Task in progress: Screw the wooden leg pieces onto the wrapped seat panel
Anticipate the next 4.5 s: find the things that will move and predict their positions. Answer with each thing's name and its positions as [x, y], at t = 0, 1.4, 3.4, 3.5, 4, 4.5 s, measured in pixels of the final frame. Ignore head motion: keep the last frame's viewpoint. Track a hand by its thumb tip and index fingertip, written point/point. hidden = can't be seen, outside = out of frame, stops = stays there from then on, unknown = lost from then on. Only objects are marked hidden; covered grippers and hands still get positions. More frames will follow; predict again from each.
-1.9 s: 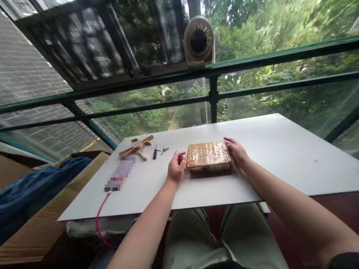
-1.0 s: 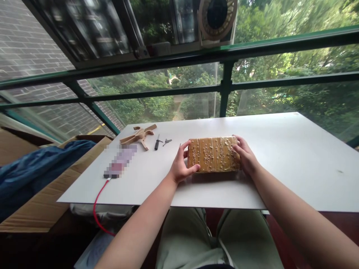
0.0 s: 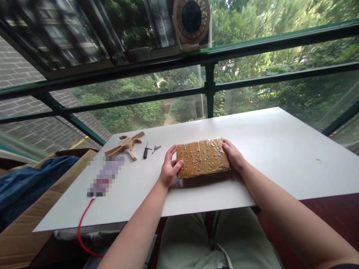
curved wooden leg piece: [132, 140] [132, 140] [125, 139] [122, 138] [133, 141] [131, 178]
left hand: [182, 161]/[175, 147] [177, 158]/[178, 148] [124, 144]/[123, 140] [123, 144]/[121, 141] [134, 153]/[135, 148] [132, 188]/[131, 184]
right hand: [222, 143]/[217, 142] [219, 146]/[219, 142] [221, 144]/[221, 142] [221, 144]/[221, 142] [222, 144]/[222, 142] [222, 140]/[223, 137]

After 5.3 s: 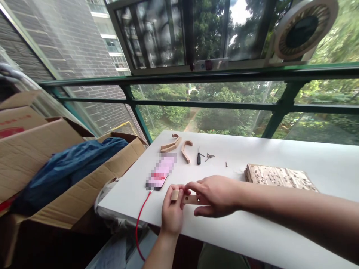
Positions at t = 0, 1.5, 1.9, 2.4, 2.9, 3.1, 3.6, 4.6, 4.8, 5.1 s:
plastic-wrapped brown seat panel: [280, 180] [295, 188] [295, 192] [282, 181] [282, 182] [283, 184] [278, 190] [298, 198] [304, 199] [290, 193]
curved wooden leg piece: [191, 200] outside outside outside outside outside outside [347, 184] outside outside
left hand: [183, 189]/[184, 193] [308, 200]/[294, 178] [304, 167]/[291, 166] [277, 156]/[266, 166] [276, 158]/[265, 170] [276, 160]/[265, 173] [274, 179]/[260, 183] outside/[310, 237] outside/[343, 260] [294, 211]/[290, 190]
right hand: [197, 216]/[189, 193] outside outside outside outside outside outside [330, 186]/[322, 177] [358, 180]/[347, 171] outside

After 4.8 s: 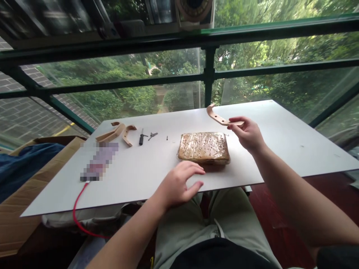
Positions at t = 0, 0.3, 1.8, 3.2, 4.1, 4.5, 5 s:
plastic-wrapped brown seat panel: [204, 148] [206, 147] [204, 152] [204, 152] [199, 155] stops
curved wooden leg piece: [220, 120] [231, 125] [224, 142] [221, 142] [220, 146] stops
left hand: [202, 185]/[207, 176] [196, 159]/[197, 145] [219, 130]/[217, 129] [216, 128]/[219, 125] [216, 133]/[218, 130] [217, 133]/[217, 130] [167, 125]/[172, 124]
right hand: [229, 125]/[229, 121] [245, 128]/[246, 123] [227, 154]/[231, 146] [229, 150]/[229, 142] [220, 157]/[222, 148] [221, 153]/[223, 151] [221, 155]/[224, 151]

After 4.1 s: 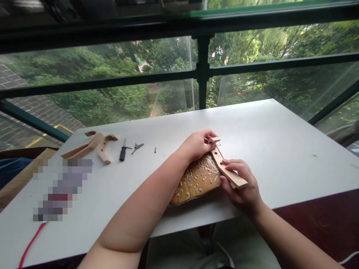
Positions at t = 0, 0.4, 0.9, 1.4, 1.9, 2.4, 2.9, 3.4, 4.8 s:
left hand: [216, 146]/[218, 141] [217, 146]/[218, 141] [154, 137]/[161, 135] [158, 153]/[160, 154] [205, 152]/[209, 147] [220, 153]/[221, 152] [219, 153]/[216, 154] [220, 153]/[216, 157] unknown
right hand: [224, 180]/[226, 170] [224, 175]/[227, 173] [224, 177]/[228, 172] [225, 176]/[229, 172] [227, 175]/[230, 171] [227, 175]/[231, 172] [228, 175]/[232, 172] [227, 175]/[230, 172] [150, 163]/[146, 152]

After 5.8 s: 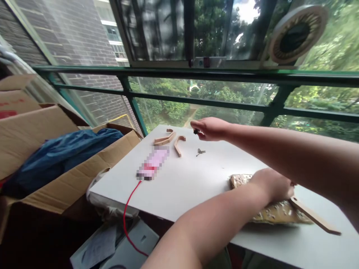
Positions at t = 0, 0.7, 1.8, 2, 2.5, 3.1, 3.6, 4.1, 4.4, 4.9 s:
small black-handled screwdriver: [196, 132] [340, 162] [306, 165] [307, 165] [307, 165] [307, 165] [307, 166] [304, 166] [302, 166] [300, 166]
right hand: [201, 135]/[195, 131] outside [325, 169]/[327, 165] [328, 170]/[329, 167] [326, 168]/[329, 165] [322, 166]/[330, 165] [331, 169]/[319, 164] [329, 173]/[326, 171] [322, 170]/[325, 169] [318, 169]/[317, 169]

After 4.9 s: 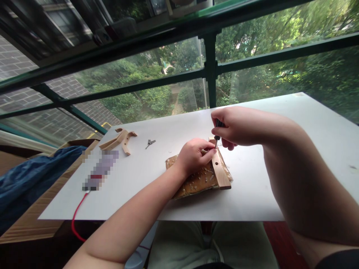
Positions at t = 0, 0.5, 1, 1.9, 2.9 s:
left hand: [215, 151]/[216, 151] [217, 150]/[216, 149] [216, 148]/[216, 149] [213, 150]/[217, 152] [214, 160]/[215, 152]
right hand: [219, 134]/[219, 134] [218, 133]/[220, 135] [214, 131]/[221, 130] [223, 126]/[228, 127] [219, 126]/[229, 132]

